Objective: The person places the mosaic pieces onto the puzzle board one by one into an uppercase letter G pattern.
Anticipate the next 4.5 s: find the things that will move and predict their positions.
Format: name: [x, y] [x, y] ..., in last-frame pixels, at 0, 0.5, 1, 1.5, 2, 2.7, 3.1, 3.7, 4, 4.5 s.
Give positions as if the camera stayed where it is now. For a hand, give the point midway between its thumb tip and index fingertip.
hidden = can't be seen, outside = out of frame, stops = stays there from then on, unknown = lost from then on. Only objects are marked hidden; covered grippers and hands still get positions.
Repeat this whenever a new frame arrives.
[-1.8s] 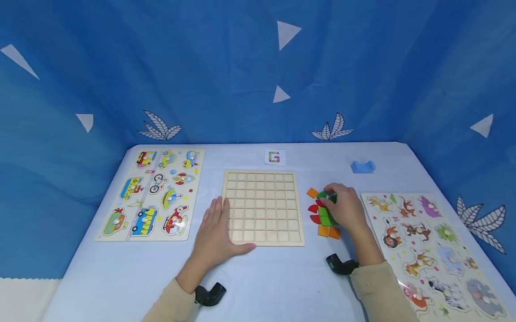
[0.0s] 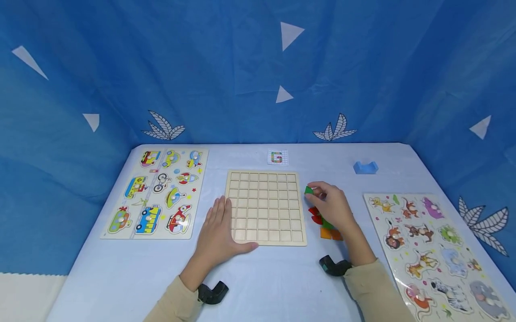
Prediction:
dark green quarter-circle tile: [309, 191] [278, 184] [273, 183] stops
orange square tile: [315, 193] [315, 193] [315, 193] [315, 193] [314, 192] [313, 191] [288, 182] [263, 183] stops
right hand: [306, 191] [275, 186] [270, 185] [269, 186] [296, 187] [313, 194] [288, 182] [262, 184] [265, 190] [315, 194]

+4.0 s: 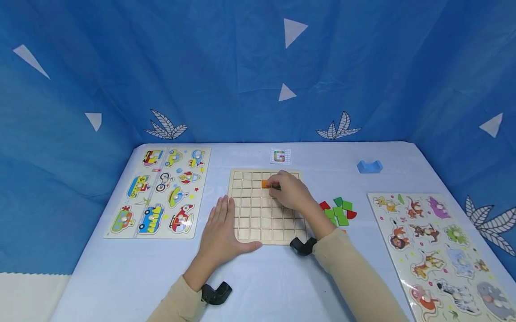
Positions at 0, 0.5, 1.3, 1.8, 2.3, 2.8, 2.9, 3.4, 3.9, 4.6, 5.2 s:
light green square tile: [347, 206] [347, 206] [347, 205] [336, 198] [282, 191] [257, 183] stops
right hand: [268, 190] [318, 193] [348, 207] [337, 199] [281, 191] [256, 184] [255, 184] [255, 188] [295, 192] [335, 199] [334, 198]

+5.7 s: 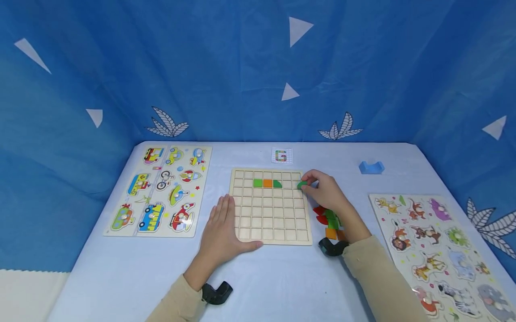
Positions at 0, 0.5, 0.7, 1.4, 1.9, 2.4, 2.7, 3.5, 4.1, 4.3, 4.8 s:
dark green quarter-circle tile: [302, 184] [259, 180] [250, 181] stops
light green square tile: [340, 212] [340, 212] [340, 212] [340, 212] [340, 212] [340, 212] [340, 212] [339, 211] [338, 206] [328, 198] [285, 195]
right hand: [302, 185] [257, 181] [249, 182] [250, 186] [280, 179] [320, 195] [337, 207] [340, 212] [338, 207] [327, 199] [283, 194]

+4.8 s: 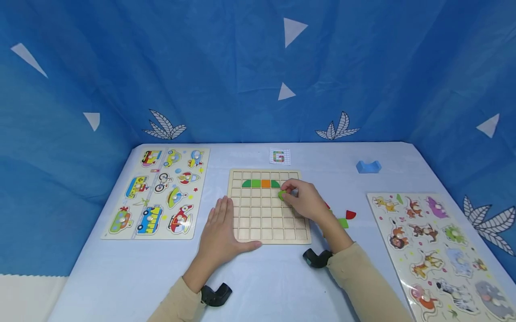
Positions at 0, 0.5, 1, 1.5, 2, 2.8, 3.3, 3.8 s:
light green square tile: [282, 195] [257, 190] [246, 189] stops
orange square tile: [329, 233] [329, 233] [329, 233] [329, 233] [330, 233] [331, 233] [330, 227] [308, 209]
right hand: [281, 194] [256, 188] [246, 190] [245, 198] [274, 205] [328, 238] [327, 231] [305, 212]

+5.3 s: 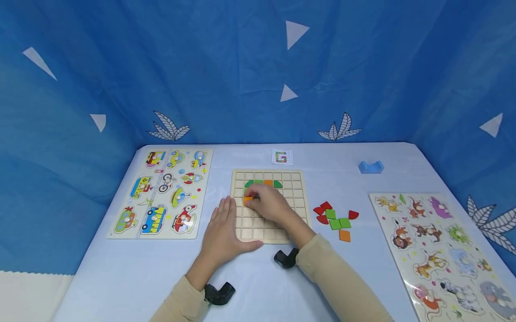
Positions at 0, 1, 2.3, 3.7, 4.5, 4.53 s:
light green square tile: [335, 224] hidden [336, 224] [294, 206] [249, 210] [249, 210]
right hand: [244, 202] [281, 206] [338, 227] [294, 206] [248, 211] [248, 211]

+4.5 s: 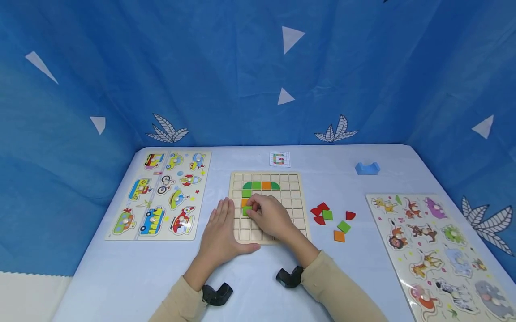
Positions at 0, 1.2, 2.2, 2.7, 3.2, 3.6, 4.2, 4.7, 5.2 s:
red quarter-circle tile: [319, 220] [319, 220] [318, 218] [319, 219] [320, 217] [312, 212] [271, 214] [247, 220] [245, 221]
right hand: [245, 212] [248, 219] [315, 222] [319, 223] [320, 222] [311, 217] [269, 219] [246, 225] [243, 226]

